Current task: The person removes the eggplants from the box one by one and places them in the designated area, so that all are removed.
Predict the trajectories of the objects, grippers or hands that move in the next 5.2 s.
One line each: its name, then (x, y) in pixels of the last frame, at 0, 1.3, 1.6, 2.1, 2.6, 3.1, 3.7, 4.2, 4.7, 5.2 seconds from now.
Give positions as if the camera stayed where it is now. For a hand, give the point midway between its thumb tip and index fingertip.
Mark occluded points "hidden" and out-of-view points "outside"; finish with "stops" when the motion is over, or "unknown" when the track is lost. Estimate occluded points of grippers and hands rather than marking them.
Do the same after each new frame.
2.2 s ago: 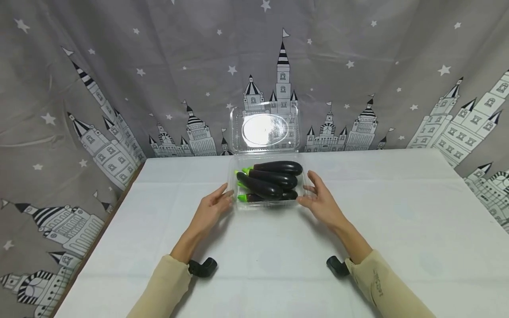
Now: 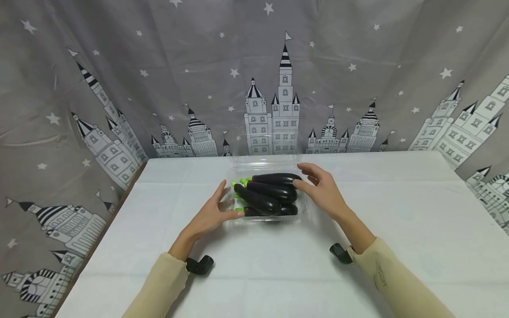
dark eggplant with green stem: (276, 178) (274, 176) (273, 177) (273, 177) (274, 175) (273, 174) (272, 176) (280, 167) (282, 171) (291, 171)
right hand: (286, 173) (274, 177) (273, 178) (273, 179) (274, 178) (275, 179) (272, 180) (275, 173) (277, 174) (283, 175)

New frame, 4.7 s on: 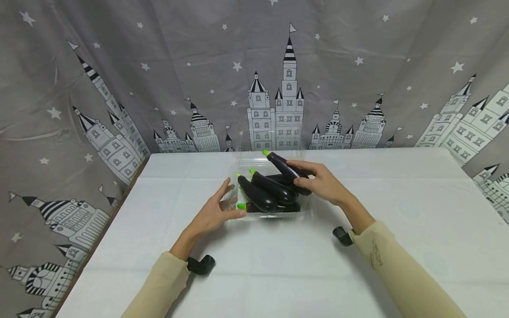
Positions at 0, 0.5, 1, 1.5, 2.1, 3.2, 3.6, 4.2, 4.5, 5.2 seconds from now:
dark eggplant with green stem: (287, 170) (296, 171) (312, 176) (321, 179) (327, 187) (327, 197) stops
right hand: (281, 171) (286, 172) (300, 173) (307, 176) (313, 184) (312, 192) stops

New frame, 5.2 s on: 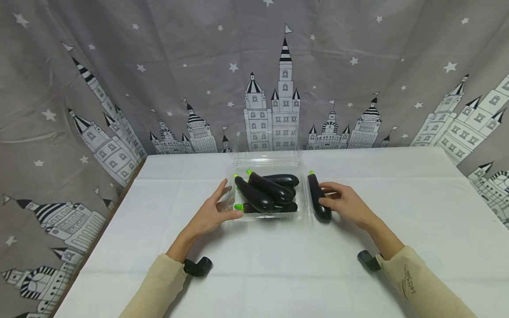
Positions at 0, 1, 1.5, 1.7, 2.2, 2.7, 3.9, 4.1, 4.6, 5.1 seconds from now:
right hand: (309, 193) (310, 193) (313, 191) (316, 187) (307, 182) (290, 179) (255, 180) (253, 179) (253, 181) (254, 183)

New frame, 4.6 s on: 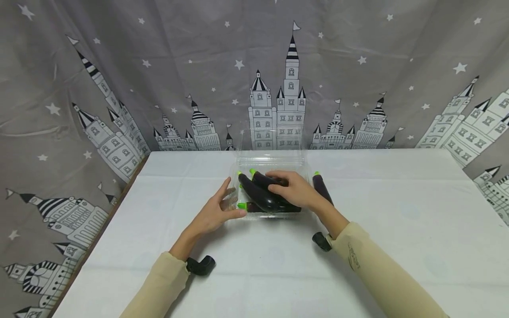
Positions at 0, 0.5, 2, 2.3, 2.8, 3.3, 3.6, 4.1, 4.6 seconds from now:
dark eggplant with green stem: (272, 186) (272, 186) (279, 180) (283, 180) (287, 181) (289, 182) (290, 181) (298, 180) (309, 180)
right hand: (257, 181) (259, 182) (266, 178) (268, 179) (271, 179) (275, 178) (277, 179) (285, 178) (297, 179)

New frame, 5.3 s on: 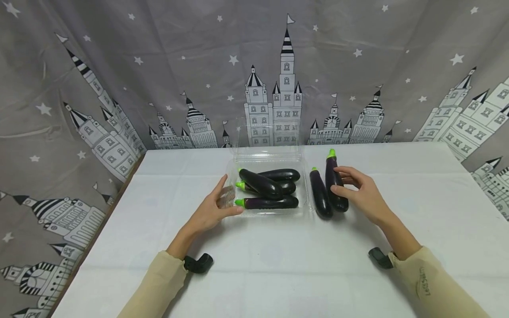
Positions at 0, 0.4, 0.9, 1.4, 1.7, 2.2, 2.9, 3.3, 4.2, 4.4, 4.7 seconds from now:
dark eggplant with green stem: (335, 181) (338, 186) (338, 190) stops
right hand: (322, 177) (326, 181) (324, 185) (323, 189) (324, 189) (327, 188) (326, 190) (326, 189) (328, 186) (331, 183) (336, 177)

